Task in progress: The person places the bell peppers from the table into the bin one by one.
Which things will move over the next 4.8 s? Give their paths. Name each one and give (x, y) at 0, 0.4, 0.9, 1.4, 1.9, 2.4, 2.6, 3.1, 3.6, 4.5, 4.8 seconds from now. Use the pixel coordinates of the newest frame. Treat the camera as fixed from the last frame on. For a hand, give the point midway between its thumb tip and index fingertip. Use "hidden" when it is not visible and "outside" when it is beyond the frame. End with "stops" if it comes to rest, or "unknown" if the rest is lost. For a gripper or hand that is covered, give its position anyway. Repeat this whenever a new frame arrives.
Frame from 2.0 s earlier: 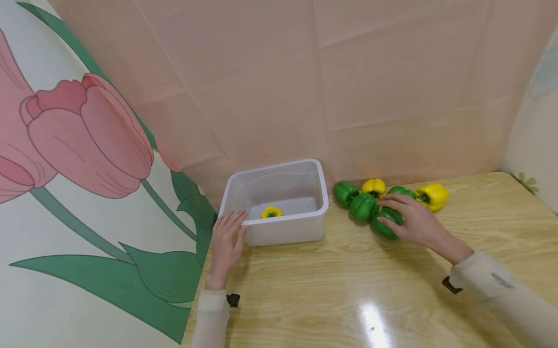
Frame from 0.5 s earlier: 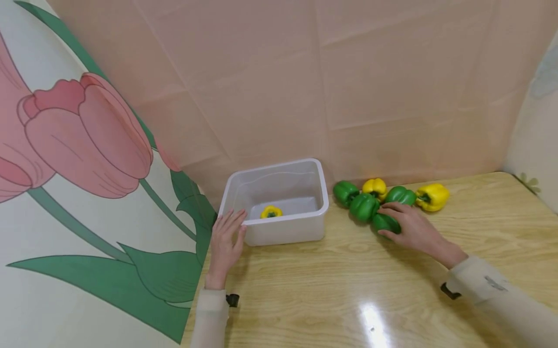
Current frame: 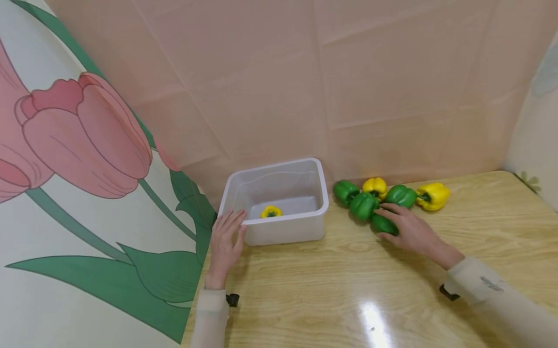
green bell pepper: (385, 223) (385, 224) (385, 224) (387, 223) (389, 217) (391, 210) (391, 209) (390, 205) (388, 201) (384, 195) (380, 193)
right hand: (388, 224) (386, 227) (388, 225) (388, 224) (389, 220) (390, 211) (390, 211) (388, 207) (386, 202) (382, 195) (378, 191)

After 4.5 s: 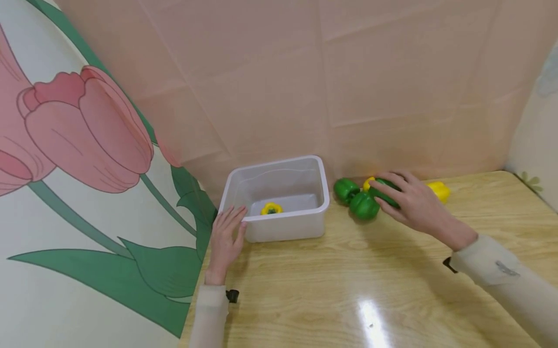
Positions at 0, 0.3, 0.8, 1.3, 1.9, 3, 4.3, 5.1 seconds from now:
green bell pepper: (385, 193) (381, 191) (377, 189) (373, 185) (364, 182) (348, 177) (337, 173) (328, 170)
right hand: (384, 193) (379, 189) (376, 187) (371, 184) (361, 180) (345, 176) (335, 174) (326, 171)

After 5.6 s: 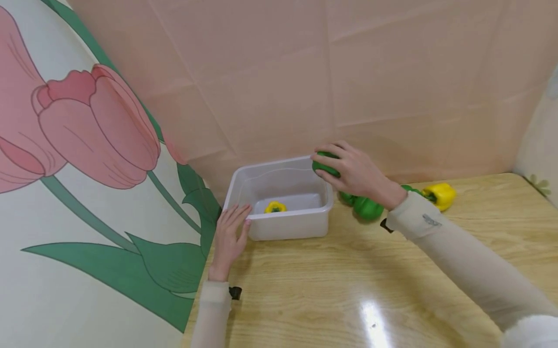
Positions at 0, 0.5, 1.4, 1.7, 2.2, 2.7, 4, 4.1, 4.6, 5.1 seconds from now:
green bell pepper: (327, 165) (321, 160) (312, 159) (309, 158) (302, 159) (296, 162) (288, 171) (287, 171) (288, 174) (306, 202)
right hand: (324, 166) (319, 161) (310, 160) (307, 159) (300, 161) (295, 164) (288, 174) stops

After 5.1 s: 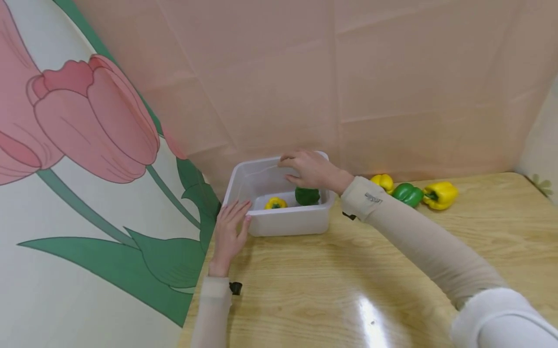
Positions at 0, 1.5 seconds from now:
right hand: (293, 173) (321, 173)

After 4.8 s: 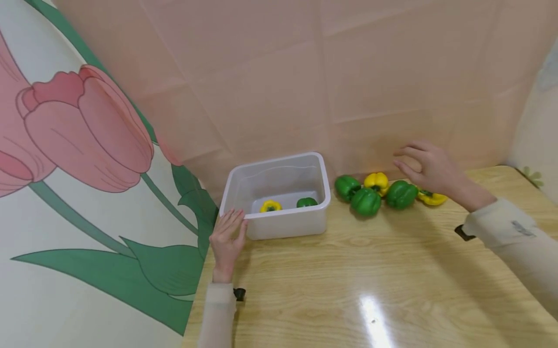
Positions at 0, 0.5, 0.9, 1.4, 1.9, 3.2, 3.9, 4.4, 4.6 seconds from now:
right hand: (406, 161) (415, 162) (419, 165) (426, 168) (434, 174) (443, 185) (439, 186) stops

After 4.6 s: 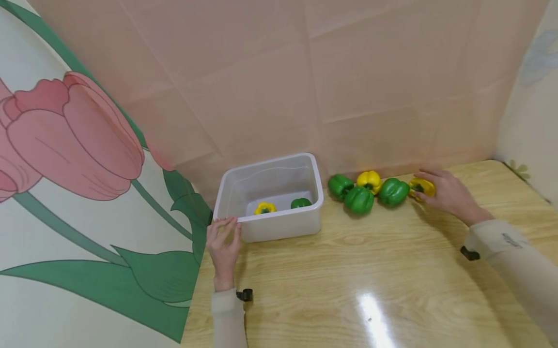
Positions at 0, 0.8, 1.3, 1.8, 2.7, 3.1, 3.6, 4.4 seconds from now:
yellow bell pepper: (422, 189) (420, 190) (420, 188) (421, 188) (422, 181) (422, 177) (418, 174) (408, 174)
right hand: (427, 186) (423, 188) (423, 188) (426, 187) (422, 184) (421, 181) (417, 177) (409, 174)

